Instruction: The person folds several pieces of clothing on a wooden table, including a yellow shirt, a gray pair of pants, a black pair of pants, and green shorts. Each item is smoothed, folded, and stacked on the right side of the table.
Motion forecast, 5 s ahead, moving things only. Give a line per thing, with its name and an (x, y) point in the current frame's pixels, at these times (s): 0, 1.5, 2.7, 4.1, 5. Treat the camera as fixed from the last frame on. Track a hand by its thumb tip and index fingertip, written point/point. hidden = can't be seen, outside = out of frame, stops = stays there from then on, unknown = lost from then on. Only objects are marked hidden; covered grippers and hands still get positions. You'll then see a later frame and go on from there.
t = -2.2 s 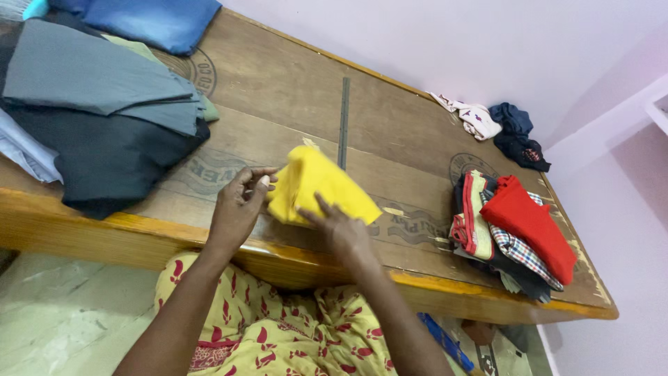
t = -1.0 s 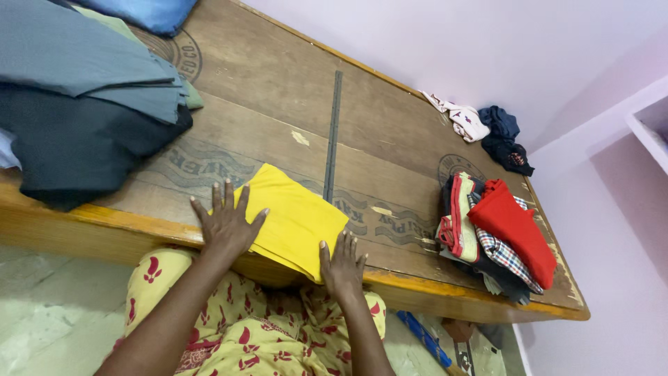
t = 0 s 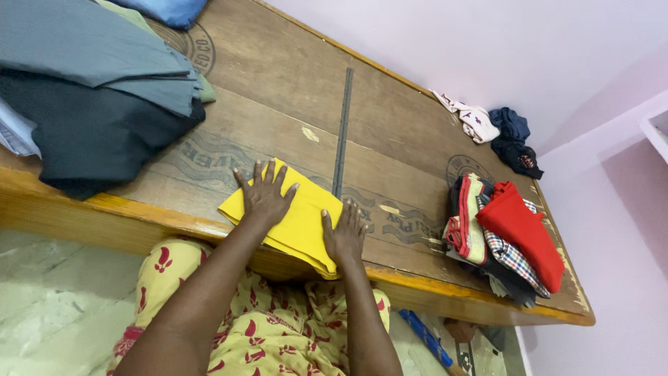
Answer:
yellow shirt: (295, 217) (340, 258) (530, 222) stops
left hand: (296, 186)/(284, 165) (250, 181)/(242, 167) (247, 188)/(241, 176) stops
right hand: (324, 212)/(350, 202) (382, 265)/(380, 232) (611, 350)/(491, 320) unknown

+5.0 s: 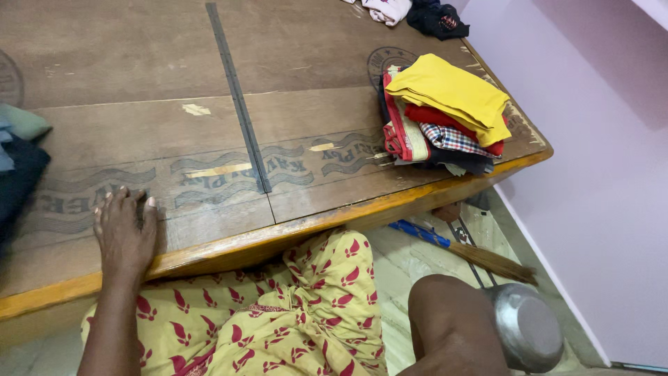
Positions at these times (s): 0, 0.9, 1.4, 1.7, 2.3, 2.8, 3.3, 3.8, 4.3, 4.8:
gray pants: (5, 148) (5, 148) outside (20, 118) (244, 190) (227, 194) (238, 186) (260, 224) (254, 224) (240, 220)
left hand: (152, 202)/(141, 195) (60, 184)/(49, 154) outside outside/(3, 81) (254, 224)/(246, 187) (179, 159)/(183, 155) (95, 155)/(109, 148) (228, 216)/(201, 177) (233, 190)/(230, 182) (160, 197)/(122, 170)
right hand: outside (275, 208)/(271, 199) (274, 210)/(271, 200) (276, 209)/(273, 200) (283, 212)/(291, 190) (260, 221)/(272, 200) (309, 165)/(311, 150) (299, 201)/(302, 175) (314, 245)/(311, 207) (332, 239)/(329, 208)

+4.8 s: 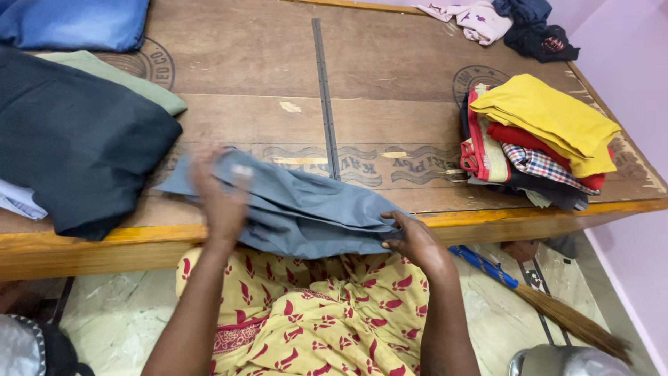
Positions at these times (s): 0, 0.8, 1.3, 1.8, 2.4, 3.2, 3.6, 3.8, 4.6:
gray pants: (303, 209) (398, 210) (344, 197) (269, 106) (259, 189) (234, 193) (225, 196) (228, 195) (240, 192)
left hand: (243, 177)/(220, 151) (322, 285)/(322, 201) (350, 229)/(322, 178) (210, 137)/(230, 121) (289, 205)/(287, 188) (339, 203)/(320, 155) (334, 189)/(333, 169) (340, 196)/(340, 174) (294, 140)/(295, 149)
right hand: (383, 243)/(384, 213) (479, 187)/(486, 166) (393, 92)/(401, 77) (437, 78)/(433, 75) (390, 177)/(394, 167) (349, 158)/(358, 146) (342, 193)/(336, 163) (348, 200)/(344, 167) (387, 217)/(373, 213)

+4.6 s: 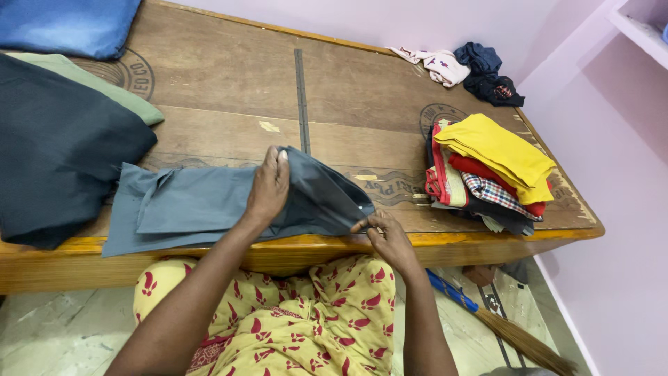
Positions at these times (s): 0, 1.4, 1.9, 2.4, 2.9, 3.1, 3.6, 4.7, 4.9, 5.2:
gray pants: (232, 201) (407, 85) (335, 154) (358, 27) (308, 194) (309, 192) (305, 215) (316, 252) stops
left hand: (286, 155)/(285, 164) outside outside (270, 13)/(255, 0) (245, 272)/(249, 260) (246, 275)/(251, 259) (235, 278)/(233, 273) (322, 212)/(324, 200) (317, 211)/(322, 194) (311, 209)/(315, 190)
right hand: (369, 232)/(356, 227) outside (465, 18)/(463, 23) (495, 25)/(494, 26) (362, 280)/(361, 274) (362, 281)/(362, 272) (429, 285)/(430, 277) (336, 214)/(351, 182) (333, 218)/(349, 184) (337, 216)/(347, 189)

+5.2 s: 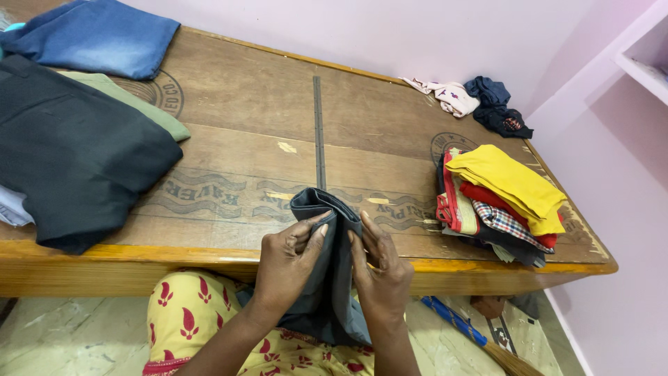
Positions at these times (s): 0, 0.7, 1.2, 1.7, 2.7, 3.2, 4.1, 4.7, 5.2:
gray pants: (329, 272) (324, 273) (324, 273) (321, 273) (317, 274) (337, 310) (379, 235) (384, 192) (307, 200)
left hand: (325, 232)/(329, 214) (331, 238)/(332, 216) (329, 239)/(332, 226) (337, 246)/(332, 228) (327, 247)/(327, 229) (355, 275)/(366, 258) (374, 254)/(359, 196) (289, 209)/(294, 195) (220, 203)/(232, 199)
right hand: (350, 240)/(362, 215) (343, 245)/(353, 212) (349, 247)/(365, 218) (330, 262)/(356, 225) (324, 263)/(349, 227) (353, 277)/(349, 241) (410, 181)/(441, 170) (500, 124)/(512, 120) (427, 213)/(423, 207)

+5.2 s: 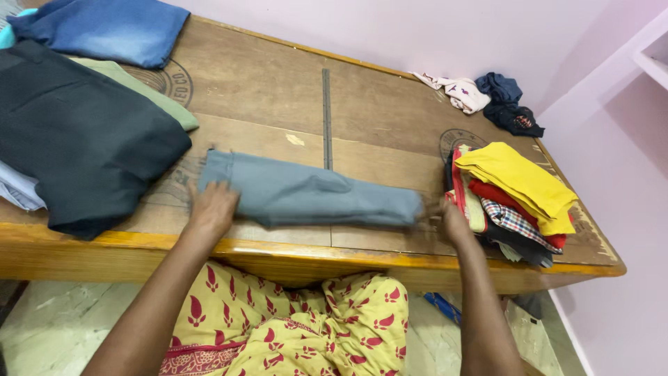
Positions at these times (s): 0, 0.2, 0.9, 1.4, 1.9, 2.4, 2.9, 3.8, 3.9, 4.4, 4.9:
gray pants: (313, 194) (316, 198) (304, 201) (300, 199) (301, 200) (304, 201) (304, 197) (306, 199) (307, 199) (306, 198) (343, 206)
left hand: (226, 194)/(238, 190) (228, 192)/(237, 188) (272, 201)/(249, 178) (322, 199)/(311, 175) (264, 179)/(248, 159) (228, 190)/(207, 170) (319, 219)/(298, 195) (240, 203)/(215, 180) (240, 202)/(214, 181) (240, 204)/(213, 186) (240, 204)/(218, 189)
right hand: (435, 212)/(431, 206) (429, 225)/(424, 218) (383, 208)/(397, 197) (331, 201)/(341, 183) (379, 194)/(389, 184) (404, 213)/(422, 207) (320, 218)/(340, 200) (407, 221)/(439, 216) (406, 219)/(431, 216) (412, 218)/(418, 219) (450, 209)/(461, 198)

